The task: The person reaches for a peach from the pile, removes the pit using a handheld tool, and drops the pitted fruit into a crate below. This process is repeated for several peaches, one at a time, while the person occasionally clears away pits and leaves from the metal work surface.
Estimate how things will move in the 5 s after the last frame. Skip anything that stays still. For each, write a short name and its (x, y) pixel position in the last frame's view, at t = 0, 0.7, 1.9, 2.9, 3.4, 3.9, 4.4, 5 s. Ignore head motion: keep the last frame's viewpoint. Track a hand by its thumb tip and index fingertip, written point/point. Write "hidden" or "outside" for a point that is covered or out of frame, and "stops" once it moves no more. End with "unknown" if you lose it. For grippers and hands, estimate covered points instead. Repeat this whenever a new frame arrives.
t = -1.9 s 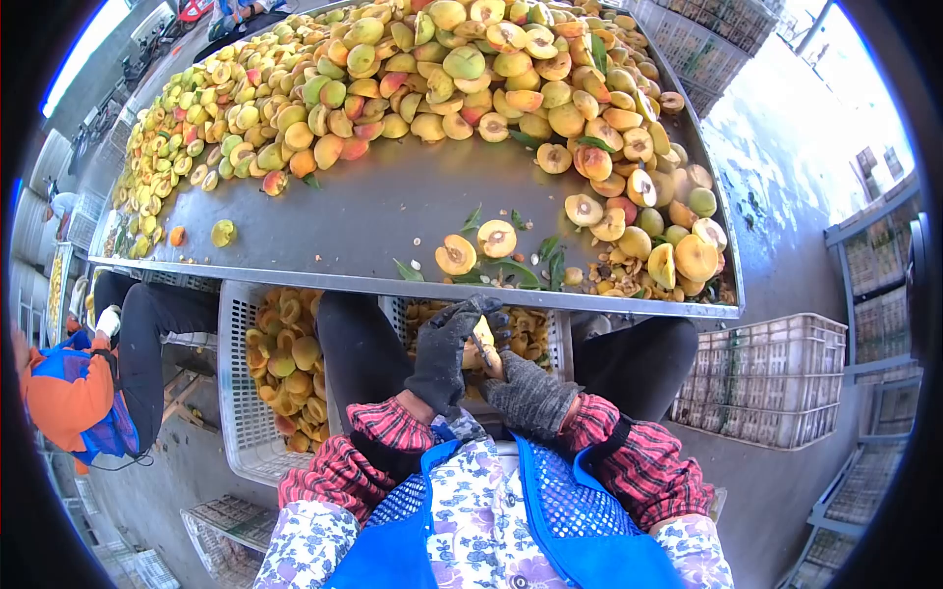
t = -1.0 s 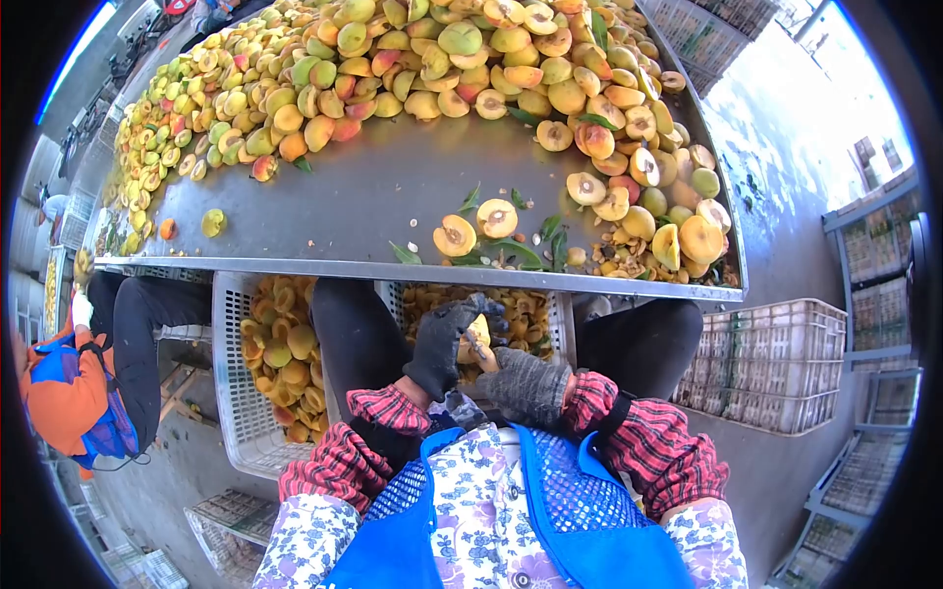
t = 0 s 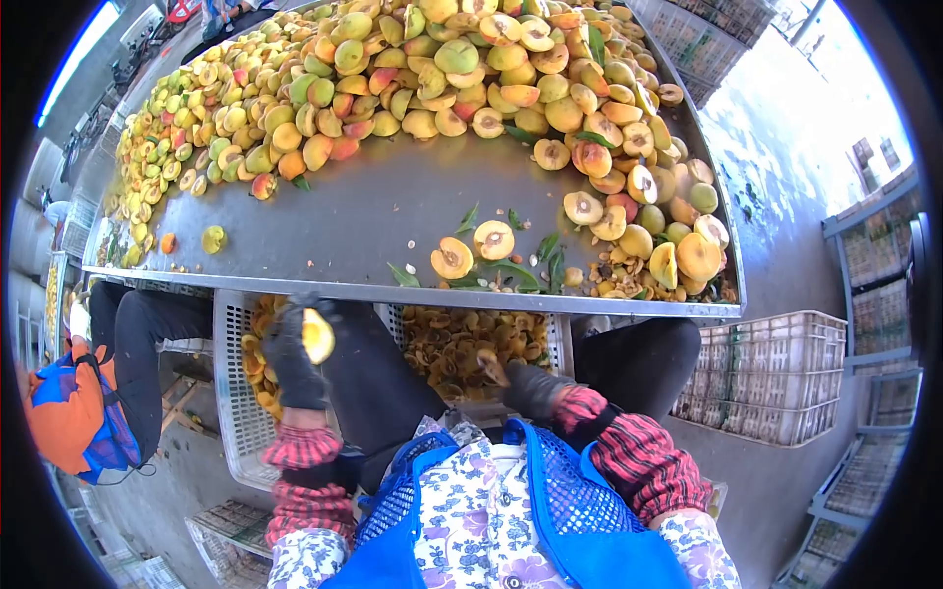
wooden-handled pitting knife: (492, 367) (538, 363) (493, 353) (485, 359) (488, 373) (482, 380) (475, 379) (475, 392)
yellow peach half: (494, 239) (519, 244) (475, 333) (475, 337) (476, 355) (476, 363) (470, 363) (477, 368)
left hand: (296, 307)/(311, 298) (524, 253)/(514, 237) (459, 306)/(487, 299) (462, 317)/(483, 311) (478, 339)/(493, 337) (474, 353)/(478, 341) (464, 341)/(471, 349) (470, 343)/(492, 349)
right hand: (504, 400)/(503, 384) (541, 390)/(547, 375) (483, 388)/(503, 365) (485, 390)/(497, 367) (489, 398)/(490, 380) (479, 412)/(481, 379) (471, 414)/(477, 384) (495, 422)/(501, 416)

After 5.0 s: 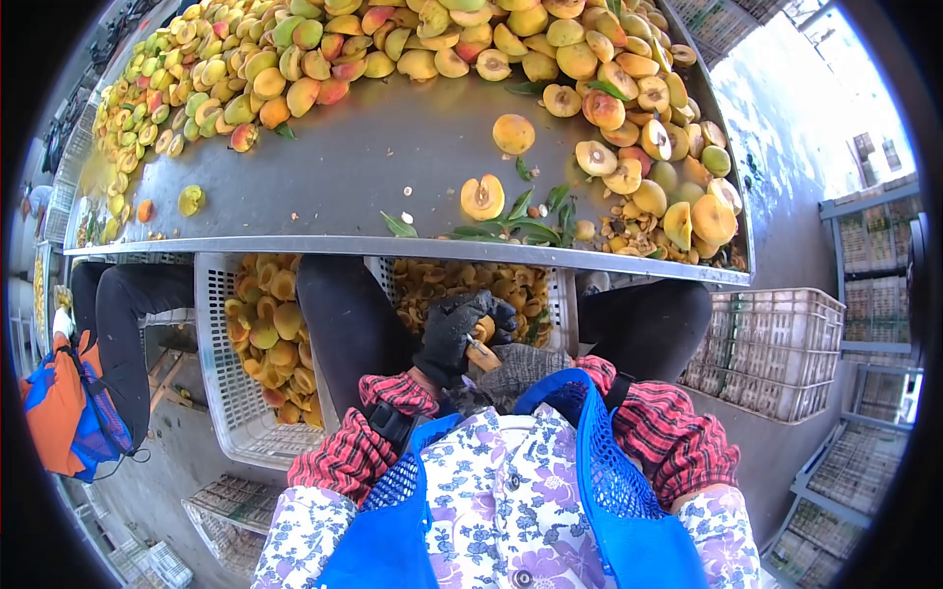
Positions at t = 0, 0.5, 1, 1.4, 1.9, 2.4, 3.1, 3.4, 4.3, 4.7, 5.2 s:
wooden-handled pitting knife: (482, 355) (504, 339) (508, 337) (523, 324) (548, 278) (522, 285) (501, 303) (492, 303) (469, 315) (494, 323) (522, 327)
yellow peach half: (483, 328) (421, 297) hidden hidden hidden hidden hidden hidden hidden hidden hidden
orange-yellow peach half: (513, 134) (513, 134) (513, 134) (505, 162) (491, 216) (499, 262) (490, 269) (478, 273) (463, 280) (317, 286) hidden
left hand: (476, 301)/(499, 307) (434, 295)/(446, 270) (328, 229)/(314, 201) (550, 132)/(522, 107) (479, 162)/(526, 170) (469, 218)/(508, 209) (488, 252)/(500, 240) (475, 259)/(473, 249) (434, 252)/(468, 247) (305, 264)/(305, 250) (586, 150)/(555, 147)
right hand: (506, 389)/(509, 381) (498, 357)/(504, 362) (508, 364)/(511, 360) (518, 341)/(522, 341) (541, 315)/(543, 288) (506, 325)/(524, 300) (503, 340)/(509, 310) (495, 339)/(500, 314) (467, 369)/(471, 360) (494, 369)/(492, 352) (528, 329)/(524, 345)

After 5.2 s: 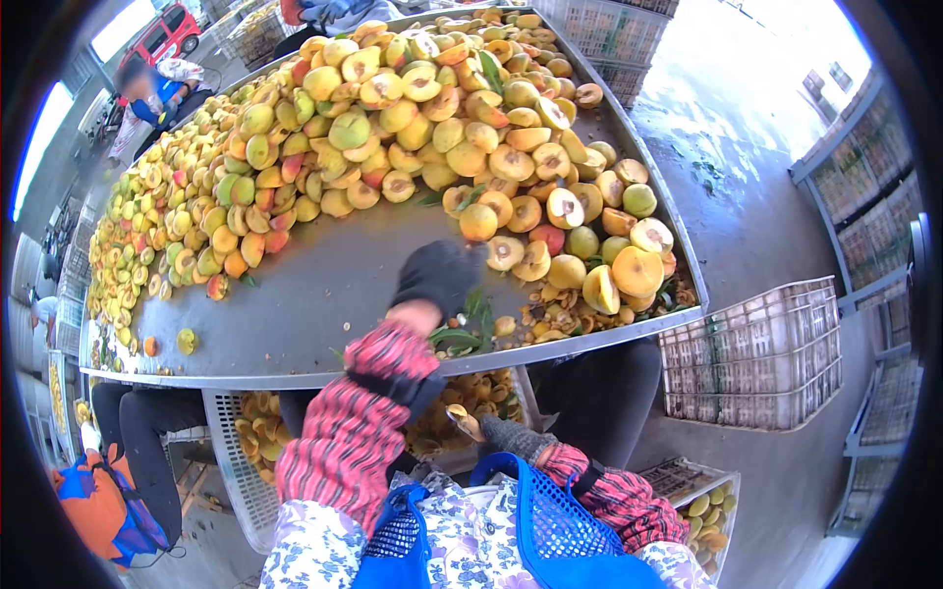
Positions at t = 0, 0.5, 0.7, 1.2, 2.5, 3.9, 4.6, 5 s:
wooden-handled pitting knife: (466, 424) (488, 416) (487, 420) (438, 426) (424, 440) (435, 445) (465, 426) (495, 410)
pale yellow peach half: (504, 252) (505, 245) (421, 280) (397, 409) (417, 420) (429, 418) hidden hidden
red-blushed peach half: (477, 222) (477, 222) (477, 222) (477, 222) (477, 222) (477, 222) (477, 222) (456, 238)
left hand: (476, 258)/(453, 260) (498, 238)/(501, 233) (408, 267)/(450, 257) (411, 424)/(409, 387) (426, 427)/(427, 399) (403, 408)/(406, 392) (445, 233)/(416, 212) (444, 222)/(466, 215)
right hand: (466, 427)/(475, 437) (490, 425)/(492, 429) (487, 437)/(493, 435) (433, 460)/(431, 446) (413, 475)/(429, 459) (438, 477)/(434, 471) (460, 449)/(461, 438) (486, 432)/(484, 420)

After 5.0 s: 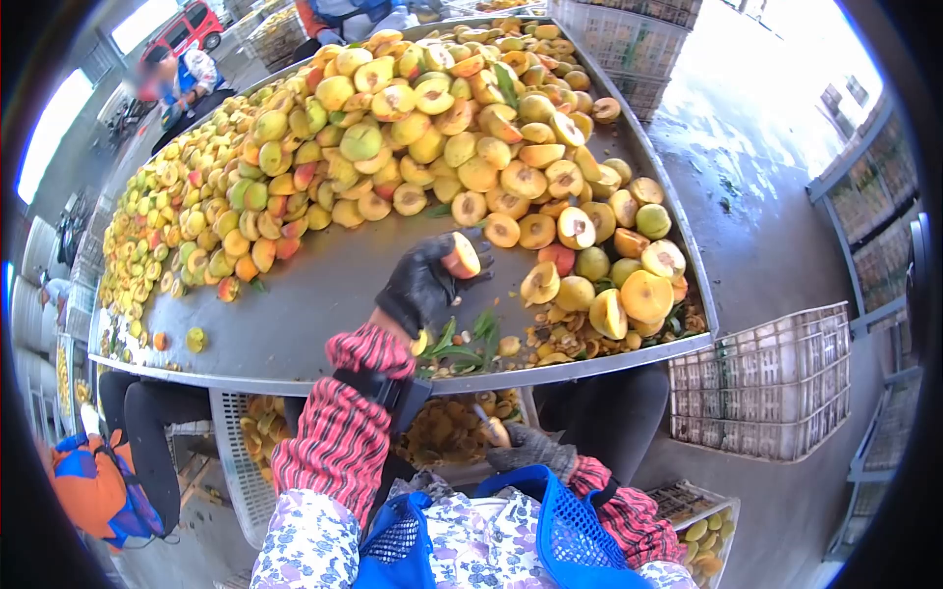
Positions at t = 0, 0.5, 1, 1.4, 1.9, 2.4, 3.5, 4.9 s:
wooden-handled pitting knife: (494, 430) (437, 430) (434, 428) (429, 438) (428, 447) (423, 460) (465, 445) (522, 402)
red-blushed peach half: (463, 256) (407, 403) (409, 420) (411, 430) (419, 425) (439, 426) hidden hidden
orange-yellow peach half: (501, 230) (501, 230) (501, 230) (501, 230) (501, 230) (501, 230) (501, 230) (495, 252)
left hand: (450, 241)/(473, 234) (382, 374)/(420, 363) (403, 409)/(418, 388) (423, 432)/(425, 410) (403, 415)/(410, 406) (411, 409)/(433, 408) (293, 325)/(286, 303) (502, 268)/(507, 233)
right hand: (483, 452)/(481, 439) (432, 460)/(444, 439) (432, 462)/(439, 434) (431, 471)/(443, 446) (422, 476)/(433, 456) (426, 494)/(421, 493) (469, 459)/(476, 446) (507, 430)/(510, 410)

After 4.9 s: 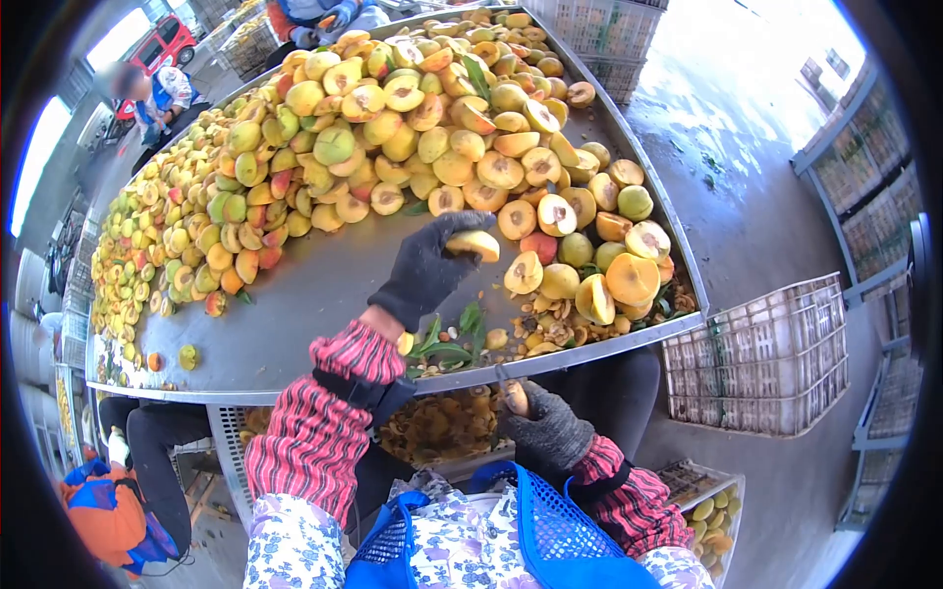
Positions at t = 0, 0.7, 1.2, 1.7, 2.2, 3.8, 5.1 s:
wooden-handled pitting knife: (513, 395) (482, 382) (467, 398) (433, 438) (430, 434) (454, 463) (465, 422)
orange-yellow peach half: (473, 246) (440, 410) (416, 411) (394, 428) (405, 427) (269, 433) hidden
yellow peach half: (446, 200) (446, 200) (446, 200) (446, 200) (446, 200) (446, 200) (401, 253)
left hand: (481, 261)/(483, 225) (437, 424)/(436, 383) (400, 394)/(423, 377) (407, 423)/(405, 389) (414, 422)/(412, 394) (261, 416)/(259, 405) (391, 252)/(387, 222)
right hand: (499, 424)/(501, 404) (461, 413)/(463, 394) (451, 425)/(452, 414) (432, 463)/(445, 441) (426, 461)/(438, 440) (444, 471)/(463, 463) (469, 446)/(475, 437)

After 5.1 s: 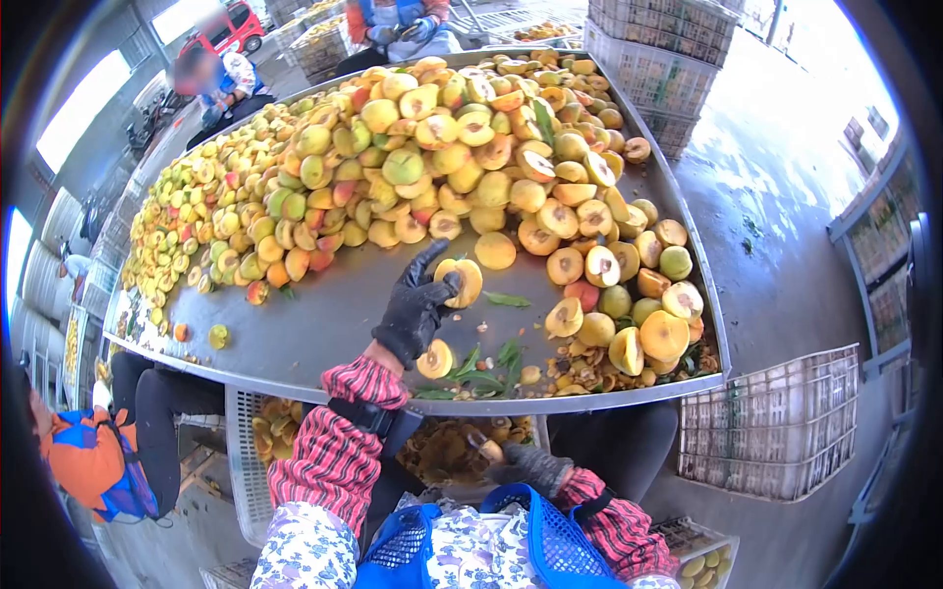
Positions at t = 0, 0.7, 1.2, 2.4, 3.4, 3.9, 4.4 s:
wooden-handled pitting knife: (488, 448) (488, 428) (474, 422) (440, 463) (432, 469) (454, 483) (469, 460)
yellow peach half: (458, 281) (449, 445) (445, 456) (430, 446) (438, 445) (299, 431) hidden
left hand: (450, 279)/(448, 250) (439, 441)/(450, 414) (459, 482)/(457, 437) (413, 431)/(436, 421) (420, 420)/(447, 425) (286, 413)/(295, 401) (398, 291)/(386, 272)
right hand: (488, 470)/(494, 463) (463, 454)/(466, 427) (460, 458)/(471, 432) (427, 489)/(447, 471) (434, 514)/(431, 502) (453, 493)/(462, 487) (465, 474)/(479, 470)

